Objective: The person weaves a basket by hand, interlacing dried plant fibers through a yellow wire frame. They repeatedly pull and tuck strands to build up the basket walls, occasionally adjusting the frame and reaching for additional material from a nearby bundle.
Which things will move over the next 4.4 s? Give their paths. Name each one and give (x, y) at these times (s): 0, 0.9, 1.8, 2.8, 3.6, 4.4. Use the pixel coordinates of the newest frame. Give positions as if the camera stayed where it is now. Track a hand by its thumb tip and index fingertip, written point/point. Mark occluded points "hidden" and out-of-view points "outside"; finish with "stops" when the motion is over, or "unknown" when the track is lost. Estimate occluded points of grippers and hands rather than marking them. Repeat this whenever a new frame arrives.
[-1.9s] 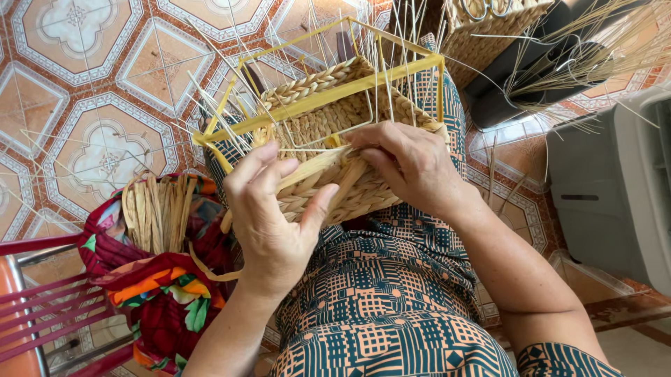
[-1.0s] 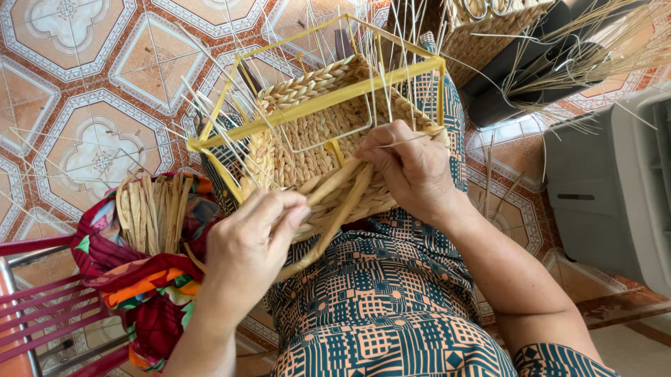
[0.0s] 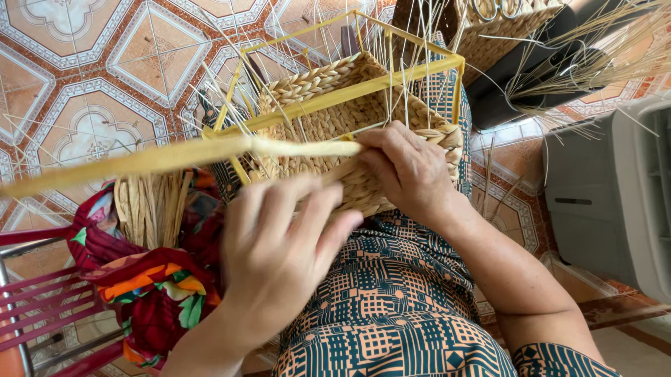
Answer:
woven basket with yellow wire frame: (341, 124) (340, 117) (340, 104) (350, 99) (357, 94) (360, 94)
shorter dried fiber strand: (178, 156) (208, 61) (209, 59) (406, 174) (485, 90) (449, 114)
longer dried fiber strand: (272, 260) (320, 232) (303, 224) (345, 150) (310, 221) (310, 221)
left hand: (354, 216)/(328, 190) (346, 135)/(344, 145) (344, 118)/(339, 128) (372, 162)/(350, 153) (323, 110)/(322, 116) (246, 168)/(259, 169)
right hand: (365, 151)/(366, 138) (366, 143)/(357, 131) (363, 100)/(370, 87) (377, 102)/(386, 93) (392, 83)/(400, 80) (392, 85)/(401, 83)

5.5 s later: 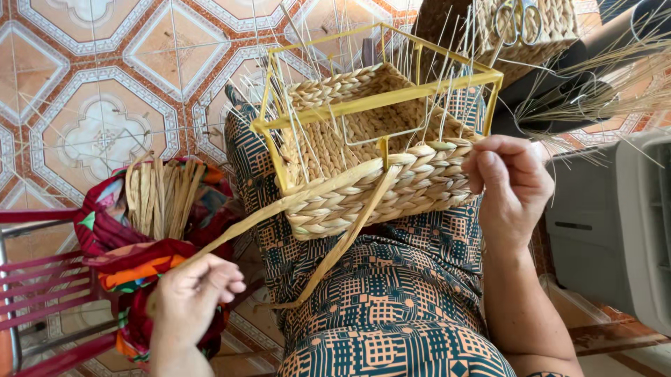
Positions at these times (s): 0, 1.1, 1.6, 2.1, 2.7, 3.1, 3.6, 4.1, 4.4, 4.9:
woven basket with yellow wire frame: (372, 134) (376, 128) (381, 121) (383, 122) (385, 124) (375, 127) (383, 122) (376, 126) (382, 129) (375, 125)
shorter dried fiber strand: (273, 209) hidden hidden (364, 182) (237, 171) (309, 188) (374, 224) (330, 234) (349, 251) (304, 253)
longer dried fiber strand: (341, 246) (336, 207) (271, 244) (201, 251) (164, 329) (172, 274) (185, 307) (191, 330) (207, 320) (210, 316)
left hand: (234, 260)/(241, 269) (359, 175)/(367, 153) (373, 193)/(372, 173) (363, 216)/(332, 159) (203, 154)/(278, 173) (329, 188)/(344, 143) (377, 182)/(370, 181) (357, 248)/(306, 166) (371, 287)/(373, 268) (356, 281)/(299, 218)
right hand: (487, 151)/(483, 146) (390, 158)/(385, 149) (378, 142)/(366, 133) (381, 138)/(384, 132) (366, 147)/(368, 136) (371, 153)/(370, 142) (371, 135)/(362, 126) (358, 140)/(350, 129) (356, 150)/(346, 141) (349, 155)/(346, 149)

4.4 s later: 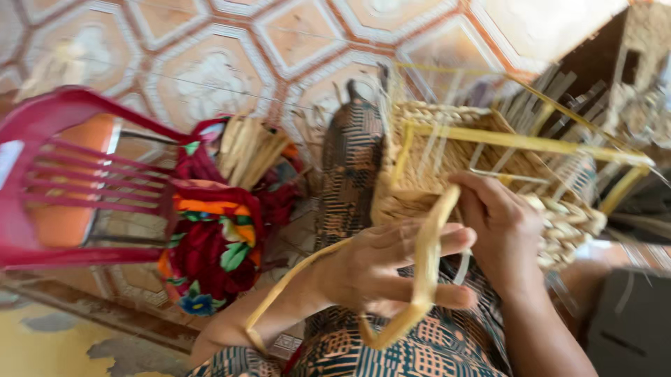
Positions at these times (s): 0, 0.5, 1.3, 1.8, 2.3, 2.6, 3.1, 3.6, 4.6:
shorter dried fiber strand: (425, 278) (392, 262) (417, 222) (393, 188) (310, 214) (405, 210) (342, 179) (270, 143) (373, 200)
longer dried fiber strand: (283, 283) (282, 286) (232, 287) (240, 262) (300, 189) (260, 181) (298, 213) (246, 187) (369, 219)
left hand: (433, 321)/(460, 305) (439, 310)/(432, 232) (396, 248)/(398, 203) (416, 234)/(416, 208) (443, 198)/(448, 190) (390, 213)/(379, 164) (382, 221)/(424, 195) (420, 213)/(422, 183) (356, 218)/(358, 188)
right hand: (461, 187)/(456, 176) (455, 189)/(455, 183) (455, 196)/(465, 193) (431, 201)/(434, 191) (450, 190)/(452, 180) (430, 198)/(429, 183) (457, 189)/(464, 183) (423, 191)/(432, 184) (418, 190)/(426, 187)

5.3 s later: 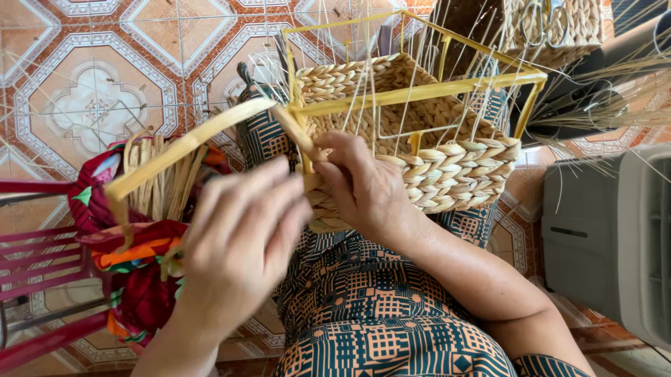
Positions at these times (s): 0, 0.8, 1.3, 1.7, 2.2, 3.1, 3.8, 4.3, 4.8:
woven basket with yellow wire frame: (404, 126) (405, 123) (406, 120) (409, 121) (410, 120) (424, 121) (359, 128) (364, 137) (356, 131)
shorter dried fiber strand: (309, 180) (281, 125) (242, 170) (240, 165) (204, 169) (277, 174) (389, 169) (441, 155) (421, 129)
longer dried fiber strand: (189, 143) (279, 211) (283, 205) (283, 205) (278, 186) (268, 148) (471, 255) (453, 270) (441, 264)
left hand: (304, 201)/(294, 180) (263, 154)/(260, 148) (165, 135)/(182, 133) (219, 179)/(218, 160) (309, 185)/(270, 154) (258, 116)/(271, 99) (234, 137)/(228, 119) (252, 167)/(226, 141) (396, 160)/(398, 153)
right hand: (323, 165)/(325, 145) (329, 174)/(332, 149) (444, 167)/(438, 161) (443, 171)/(436, 165) (368, 187)/(362, 167) (337, 145)/(340, 146) (505, 120)/(513, 115) (493, 142)/(491, 125) (474, 128)/(473, 111)

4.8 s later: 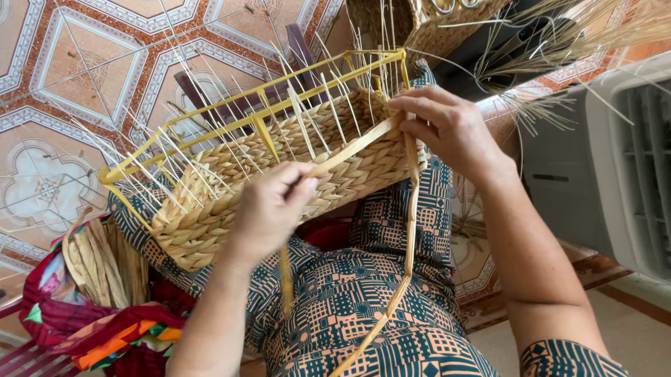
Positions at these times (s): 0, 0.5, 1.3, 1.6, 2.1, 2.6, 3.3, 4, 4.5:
shorter dried fiber strand: (320, 170) (292, 59) (213, 167) (213, 167) (213, 167) (214, 166) (350, 154) (309, 55) (309, 49)
longer dried fiber strand: (407, 267) (404, 265) (393, 272) (265, 253) (318, 81) (216, 217) (310, 164) (213, 189) (214, 222)
left hand: (324, 186)/(329, 173) (381, 121)/(381, 104) (387, 170)/(365, 127) (348, 154)/(352, 155) (364, 115)/(367, 111) (330, 149)/(313, 133) (363, 244)/(335, 171) (351, 125)/(351, 109) (346, 125)/(347, 105)
right hand: (401, 121)/(394, 104) (407, 107)/(408, 98) (389, 108)/(393, 101) (391, 126)/(383, 112) (385, 105)/(384, 102) (368, 121)/(370, 113) (379, 94)/(380, 83) (370, 118)/(369, 110) (368, 110)/(370, 106)

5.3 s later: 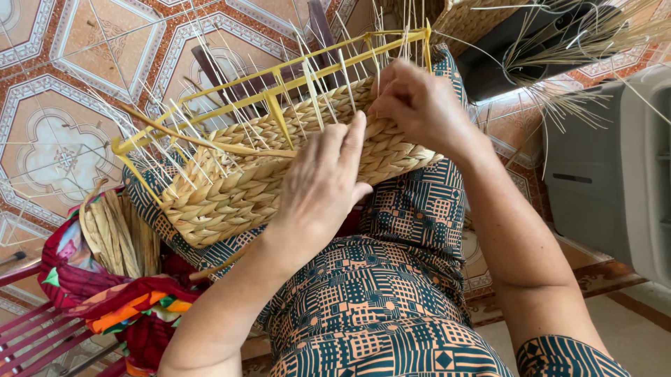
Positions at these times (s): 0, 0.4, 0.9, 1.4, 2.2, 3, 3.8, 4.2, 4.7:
shorter dried fiber strand: (225, 148) (202, 140) (227, 148) (329, 172) (311, 127) (221, 163) (222, 223) (314, 165) (293, 148)
longer dried fiber strand: (225, 262) (212, 138) (195, 98) (308, 173) (178, 204) (226, 245) (334, 64) (303, 153) (181, 245)
left hand: (365, 186)/(354, 126) (345, 134)/(331, 117) (384, 137)/(378, 125) (295, 198)/(279, 207) (320, 148)/(302, 137) (323, 162)/(323, 130) (335, 117)/(332, 122) (292, 162)/(286, 154) (289, 158)/(283, 141)
right hand: (378, 101)/(384, 94) (360, 118)/(361, 110) (364, 110)/(362, 109) (358, 118)/(366, 111) (350, 122)/(346, 111) (349, 123)/(346, 115) (343, 117)/(343, 113) (330, 129)/(330, 126) (317, 147)/(312, 133)

